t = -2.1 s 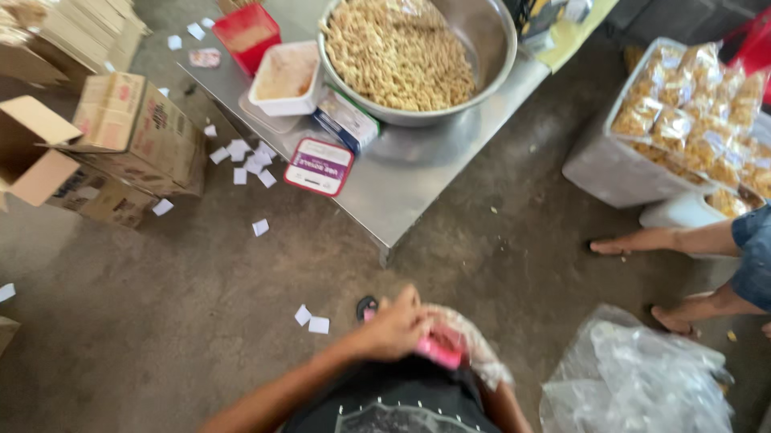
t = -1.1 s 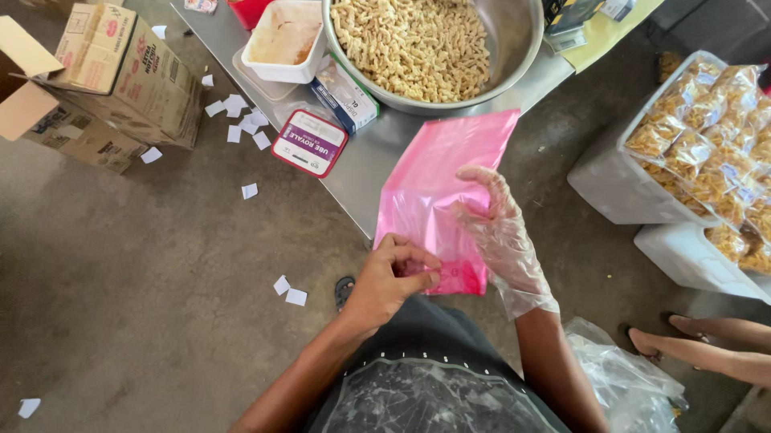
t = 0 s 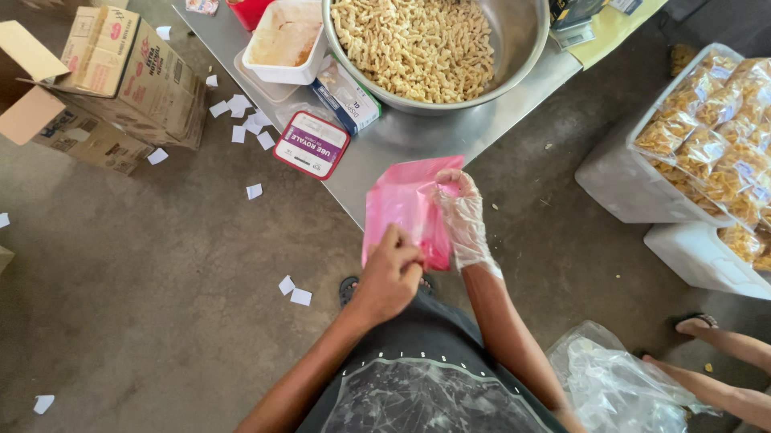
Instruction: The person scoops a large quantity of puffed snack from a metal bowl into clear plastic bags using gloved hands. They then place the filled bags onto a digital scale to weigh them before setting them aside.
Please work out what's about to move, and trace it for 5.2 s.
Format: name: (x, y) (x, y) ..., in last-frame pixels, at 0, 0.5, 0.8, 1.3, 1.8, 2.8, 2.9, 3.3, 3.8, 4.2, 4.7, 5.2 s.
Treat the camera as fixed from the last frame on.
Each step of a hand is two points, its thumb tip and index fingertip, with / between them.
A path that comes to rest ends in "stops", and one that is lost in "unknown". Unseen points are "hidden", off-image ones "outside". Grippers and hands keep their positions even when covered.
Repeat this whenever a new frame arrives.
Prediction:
pink plastic packet: (410, 207) (401, 209) (418, 211) (418, 205) (441, 219) (422, 208) (419, 204) (421, 221) (444, 220) (467, 211) (503, 214) (508, 215)
stack of clear plastic bags: hidden hidden hidden hidden hidden (417, 221) (414, 215) (413, 221) (433, 224) (450, 217) (482, 215) (482, 218)
left hand: (426, 262)/(425, 262) (427, 230)/(424, 227) (432, 257)/(432, 250) (404, 231)/(394, 228) (421, 222)/(419, 214) (394, 216)/(398, 213) (389, 212)/(393, 206) (388, 222)/(387, 220) (418, 229)/(417, 228) (430, 226)/(435, 224) (470, 224)/(469, 223) (472, 226)/(469, 226)
right hand: (431, 191)/(440, 179) (431, 191)/(435, 183) (438, 195)/(444, 187) (450, 193)/(453, 183) (439, 198)/(438, 189) (445, 210)/(441, 217) (445, 208)/(440, 216) (432, 213)/(432, 222) (443, 224)/(439, 228) (472, 215)/(469, 222) (514, 216)/(505, 212) (514, 222)/(504, 216)

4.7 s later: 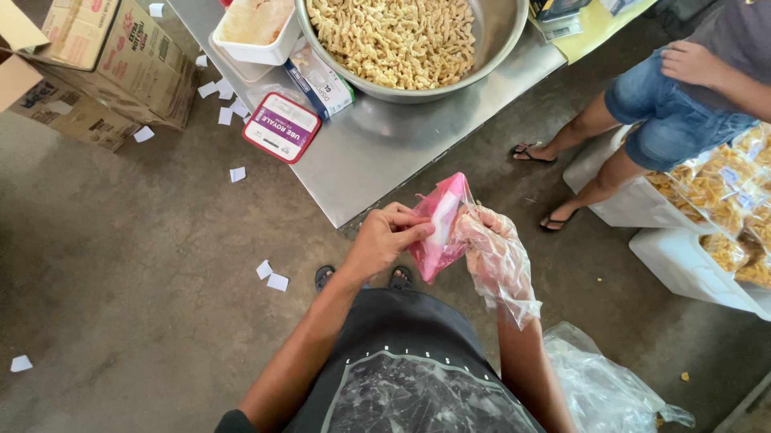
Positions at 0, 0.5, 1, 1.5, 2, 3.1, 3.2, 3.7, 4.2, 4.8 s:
pink plastic packet: (440, 226) (440, 227) (438, 222) (435, 213) (435, 218) (390, 141) (379, 149) (396, 150) stops
stack of clear plastic bags: (442, 220) (443, 223) (437, 216) (433, 211) (421, 219) (110, 157) (134, 153) (323, 142) (353, 173) (351, 175)
left hand: (429, 229)/(430, 227) (432, 231)/(431, 230) (432, 226)/(419, 226) (434, 227)/(419, 224) (424, 214)/(411, 217) (96, 175)/(88, 159) (123, 169)/(116, 157) (278, 150)/(280, 154) (332, 177)/(320, 173) (384, 166)/(382, 165)
right hand: (473, 223)/(465, 218) (472, 229)/(463, 222) (452, 225)/(451, 233) (442, 223)/(439, 232) (438, 225)/(434, 235) (345, 156)/(349, 155) (335, 161)/(337, 160) (395, 213)/(399, 210) (459, 257)/(456, 269) (566, 193)/(563, 203)

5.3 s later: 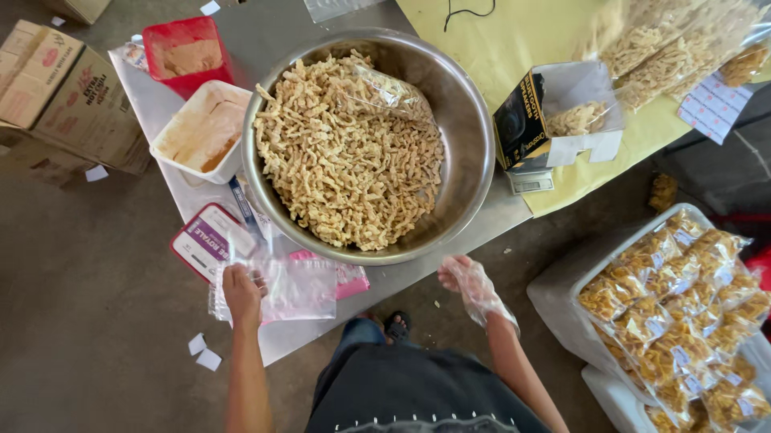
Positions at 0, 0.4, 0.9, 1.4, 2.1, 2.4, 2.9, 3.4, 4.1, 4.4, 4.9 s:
clear plastic snack bag: (251, 250) (262, 251) (278, 207) (306, 201) (356, 218) (361, 195) (345, 198) (356, 186) (372, 170) (376, 170) (377, 179)
left hand: (242, 263)/(249, 268) (249, 264)/(254, 263) (267, 212)/(264, 210) (287, 201)/(296, 210) (317, 207)/(322, 222) (332, 207)/(325, 212) (332, 196)/(331, 193) (339, 192)/(341, 182) (379, 192)/(389, 181) (399, 190)/(379, 157) (381, 199)/(353, 172)
right hand: (450, 259)/(445, 263) (436, 225)/(434, 223) (438, 172)/(434, 181) (380, 173)/(363, 180) (421, 160)/(394, 158) (452, 161)/(427, 155) (470, 147)/(445, 140) (467, 149)/(441, 142) (467, 123)/(435, 115) (459, 120)/(433, 115) (393, 153)/(383, 140)

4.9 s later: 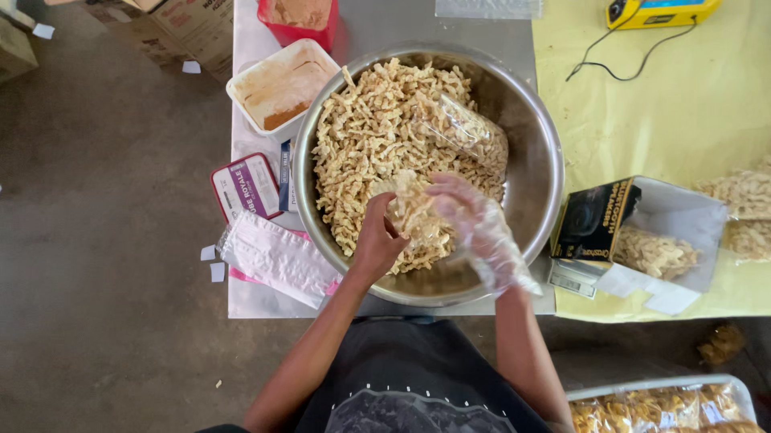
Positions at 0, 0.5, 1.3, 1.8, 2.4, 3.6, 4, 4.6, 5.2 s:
clear plastic snack bag: (416, 216) (380, 235) (398, 231) (408, 224) (397, 253) (411, 233) (415, 236) (417, 236) (399, 254)
left hand: (410, 239)/(395, 197) (366, 243)/(352, 195) (374, 244)/(361, 192) (399, 246)/(387, 208) (380, 260)/(364, 220) (397, 254)/(377, 208) (405, 256)/(380, 209) (391, 254)/(382, 210) (385, 257)/(365, 216)
right hand: (439, 211)/(438, 187) (462, 228)/(447, 244) (473, 172)/(445, 155) (406, 204)/(405, 180) (481, 190)/(480, 192) (480, 165)/(455, 149) (450, 198)/(441, 183) (482, 186)/(476, 186) (422, 179)/(408, 189)

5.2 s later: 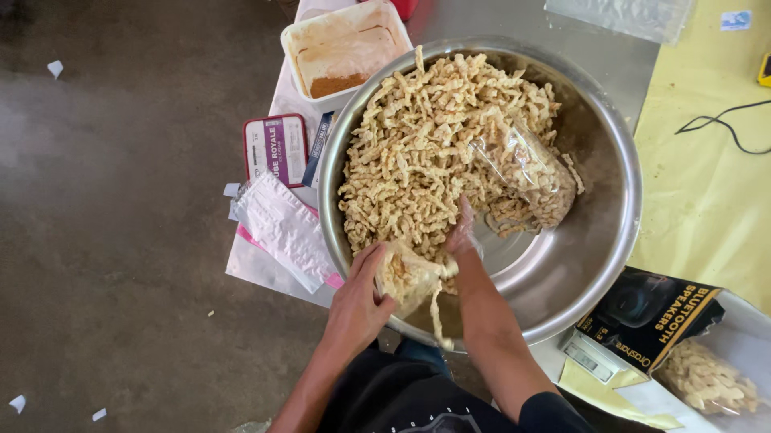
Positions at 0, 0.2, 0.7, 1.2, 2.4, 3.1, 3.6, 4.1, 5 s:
clear plastic snack bag: (411, 277) (410, 268) (436, 270) (437, 270) (535, 257) (473, 225) stops
left hand: (390, 300)/(382, 244) (392, 297)/(380, 242) (412, 304)/(396, 242) (412, 308)/(397, 246) (502, 297)/(525, 246) (381, 183)/(378, 171) (326, 267)/(316, 254) (317, 270)/(317, 259) (283, 226)/(281, 230)
right hand: (464, 194)/(445, 198) (462, 188)/(438, 182) (553, 250)/(521, 207) (482, 291)/(483, 262) (508, 328)/(502, 316) (471, 316)/(469, 304) (434, 317)/(438, 310) (421, 319)/(428, 313) (436, 289)/(435, 284)

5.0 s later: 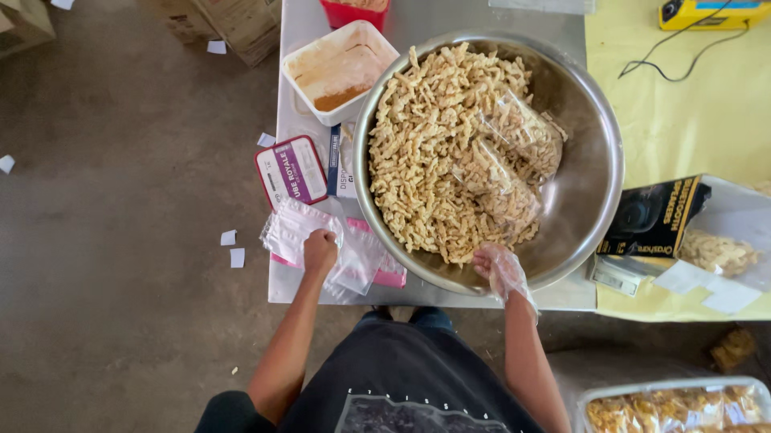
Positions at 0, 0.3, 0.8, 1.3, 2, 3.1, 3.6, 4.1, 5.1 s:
clear plastic snack bag: (349, 253) (339, 234) (346, 208) (374, 179) (449, 206) (459, 186) (460, 203) (445, 205) (470, 202)
left hand: (332, 234)/(329, 240) (328, 216)/(319, 237) (340, 202)/(338, 213) (366, 183)/(368, 188) (452, 190)/(452, 184) (478, 222)/(475, 181) (444, 221)/(433, 179) (424, 227)/(421, 187) (462, 228)/(447, 176)
right hand: (486, 247)/(482, 246) (495, 239)/(490, 242) (474, 221)/(454, 219) (467, 193)/(441, 185) (561, 197)/(529, 175) (563, 165)/(551, 144) (512, 195)/(503, 200) (459, 204)/(439, 201) (558, 163)/(510, 139)

